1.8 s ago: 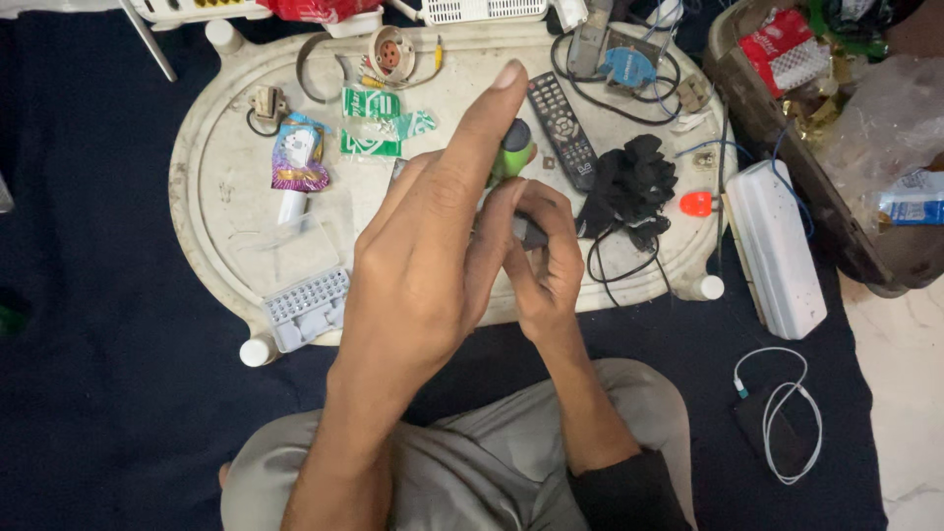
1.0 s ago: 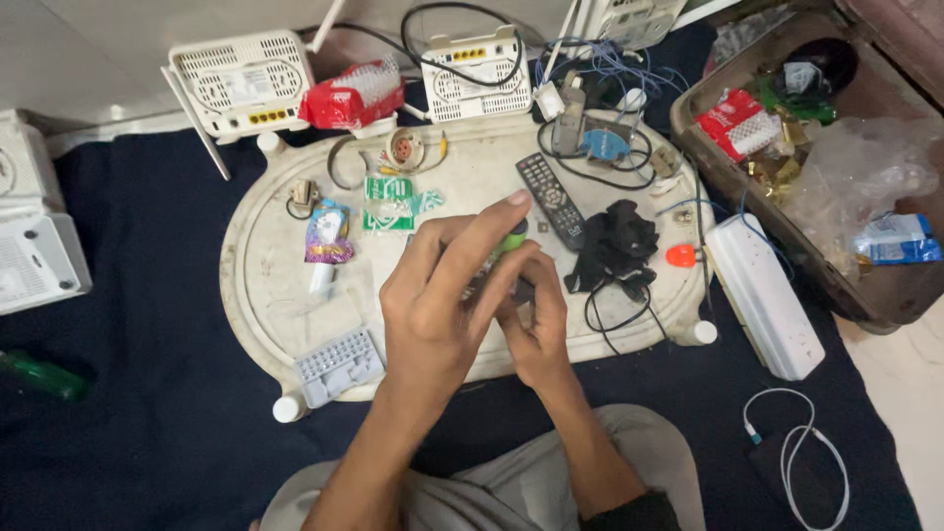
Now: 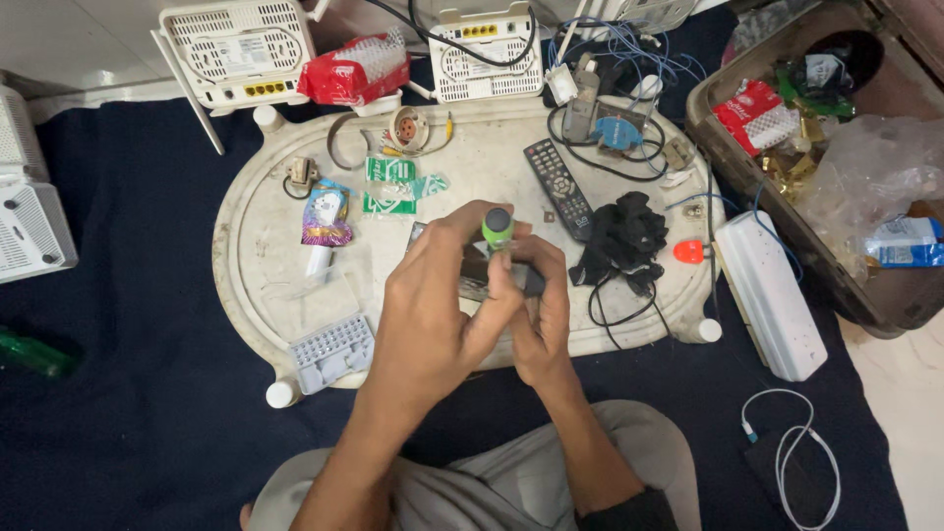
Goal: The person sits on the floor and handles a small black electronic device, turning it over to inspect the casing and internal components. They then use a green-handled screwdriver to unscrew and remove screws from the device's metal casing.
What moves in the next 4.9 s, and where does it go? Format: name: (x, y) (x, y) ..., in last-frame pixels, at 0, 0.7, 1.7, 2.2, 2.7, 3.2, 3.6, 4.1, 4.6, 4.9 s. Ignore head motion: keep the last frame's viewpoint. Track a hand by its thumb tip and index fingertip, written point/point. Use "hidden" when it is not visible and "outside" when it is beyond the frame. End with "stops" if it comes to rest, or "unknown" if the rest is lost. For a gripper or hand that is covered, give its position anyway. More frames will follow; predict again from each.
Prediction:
green-handled screwdriver: (497, 236) (475, 218) (467, 211) (488, 189) (495, 193) (499, 201) (486, 202) (477, 197) (482, 195) (492, 198)
left hand: (513, 262)/(496, 211) (491, 248)/(481, 200) (478, 243)/(487, 189) (493, 234)/(504, 189) (505, 237)/(505, 201) (508, 242)/(508, 199) (493, 244)/(498, 192) (496, 235)/(485, 185) (502, 232)/(493, 172) (505, 234)/(495, 180)
right hand: (505, 291)/(514, 249) (482, 282)/(509, 257) (540, 271)/(546, 257) (537, 274)/(535, 256) (536, 274)/(534, 257) stops

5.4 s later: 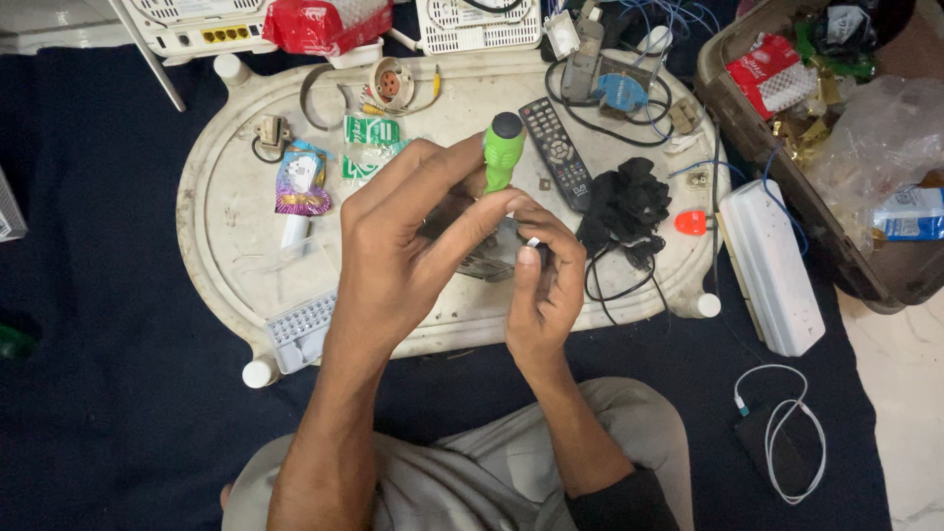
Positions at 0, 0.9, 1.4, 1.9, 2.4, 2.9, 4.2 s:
green-handled screwdriver: (500, 162) (500, 161) (500, 163) (505, 170) (514, 180) (502, 179) (504, 203)
left hand: (512, 203)/(492, 144) (509, 201)/(497, 139) (503, 204)/(494, 122) (513, 202)/(495, 139) (518, 209)/(498, 159) (516, 211)/(492, 161) (510, 229)/(517, 134)

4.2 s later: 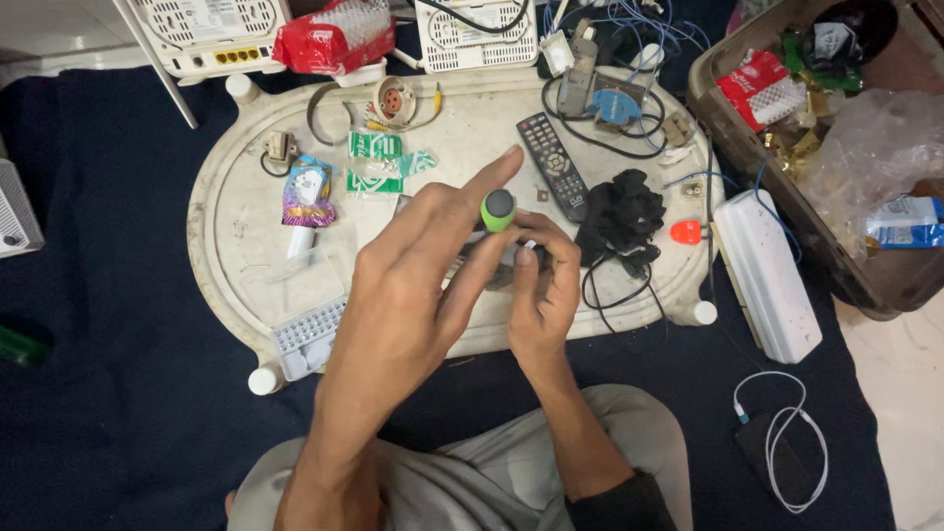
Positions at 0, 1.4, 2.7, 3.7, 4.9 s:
green-handled screwdriver: (497, 215) (470, 206) (461, 189) (469, 195) (488, 205)
left hand: (503, 240)/(507, 151) (488, 234)/(475, 180) (489, 214)/(451, 169) (495, 219)/(456, 178) (494, 233)/(484, 176)

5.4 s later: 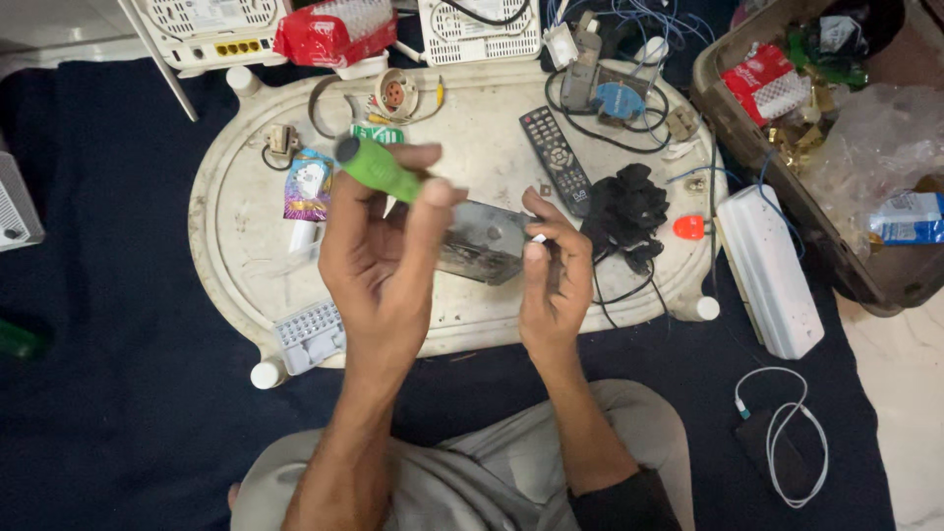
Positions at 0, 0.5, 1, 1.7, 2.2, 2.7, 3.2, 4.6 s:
green-handled screwdriver: (386, 174) (489, 218) (494, 227) (495, 231) (466, 236) (401, 232) (377, 233) (355, 230)
black metal-cased electronic device: (469, 239) (474, 231) (468, 230) (457, 225) (459, 229) (467, 228) (501, 219) (463, 259)
small silver screw: (538, 237) (536, 240) (503, 271) hidden hidden hidden hidden hidden
left hand: (441, 190)/(426, 164) (495, 255)/(484, 189) (490, 255)/(492, 209) (487, 248)/(491, 215) (482, 247)/(481, 209) (420, 232)/(402, 208) (389, 232)/(373, 224) (368, 217)/(389, 254)
right hand: (533, 244)/(535, 227) (526, 250)/(529, 231) (491, 274)/(508, 264) (429, 310)/(441, 293) (504, 289)/(534, 285) (488, 268)/(520, 238) (540, 246)/(545, 228) (564, 246)/(513, 236)

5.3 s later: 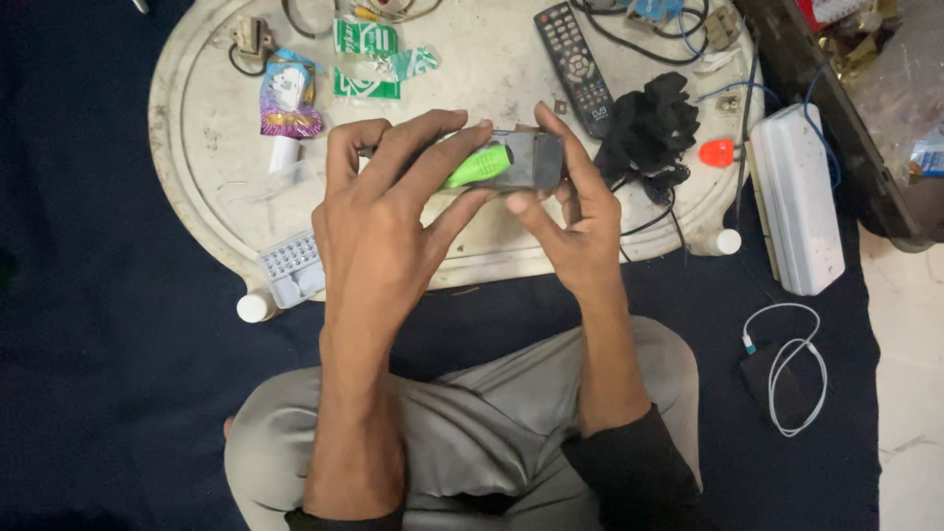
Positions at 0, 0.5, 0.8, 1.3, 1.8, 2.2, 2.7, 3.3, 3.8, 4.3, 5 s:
green-handled screwdriver: (466, 168) (468, 177) (467, 183) (467, 175) (457, 174) (460, 175) (467, 183) (471, 188) (472, 200) (421, 160) (453, 187)
black metal-cased electronic device: (472, 159) (471, 166) (468, 164) (465, 170) (464, 171) (462, 170) (468, 173) (474, 174) (471, 178) (473, 179) (472, 195)
left hand: (487, 195)/(482, 123) (483, 201)/(475, 133) (478, 196)/(478, 135) (482, 201)/(474, 132) (480, 200)/(468, 131) (478, 201)/(466, 133) (479, 204)/(470, 137) (481, 205)/(477, 136) (476, 215)/(479, 137) (440, 170)/(440, 121) (471, 225)/(465, 148)
right hand: (509, 202)/(547, 117) (524, 205)/(546, 117) (526, 200)/(547, 121) (527, 205)/(536, 130) (523, 207)/(532, 131) (519, 202)/(535, 132) (518, 210)/(540, 134) (519, 219)/(543, 142) (512, 221)/(539, 148) (506, 219)/(534, 142) (500, 239)/(530, 170)

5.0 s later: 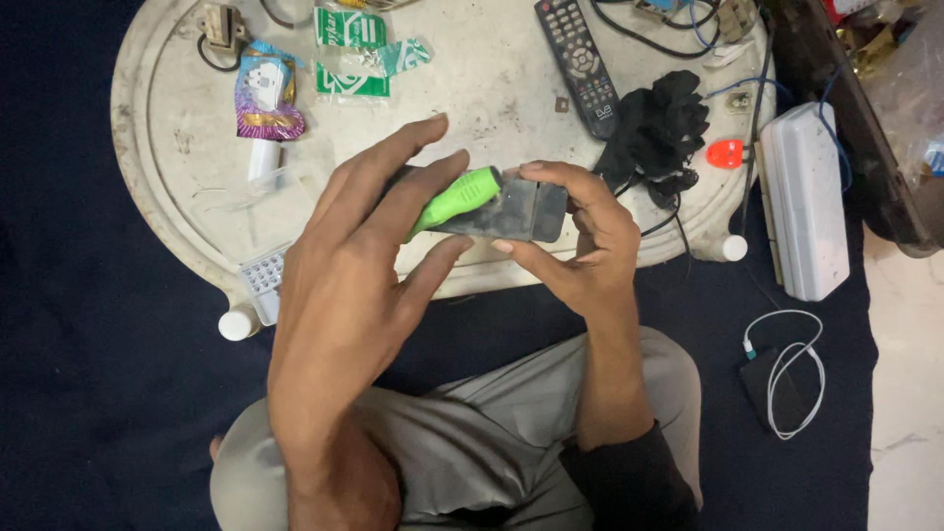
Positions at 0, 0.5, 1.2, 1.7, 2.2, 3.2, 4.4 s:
green-handled screwdriver: (450, 202) (437, 211) (315, 165) (323, 172) (345, 192) (456, 233) (401, 204)
black metal-cased electronic device: (469, 204) (464, 217) (458, 200) (449, 194) (445, 210) (483, 154) (484, 150)
left hand: (469, 243)/(462, 159) (451, 254)/(454, 175) (360, 174)/(350, 145) (390, 187)/(340, 168) (398, 196)/(361, 175) (458, 254)/(449, 235) (475, 223)/(484, 189)
right hand: (499, 246)/(533, 173) (496, 257)/(523, 188) (500, 242)/(529, 173) (501, 242)/(519, 174) (493, 270)/(507, 205) (512, 209)/(563, 144) (514, 206)/(565, 146)

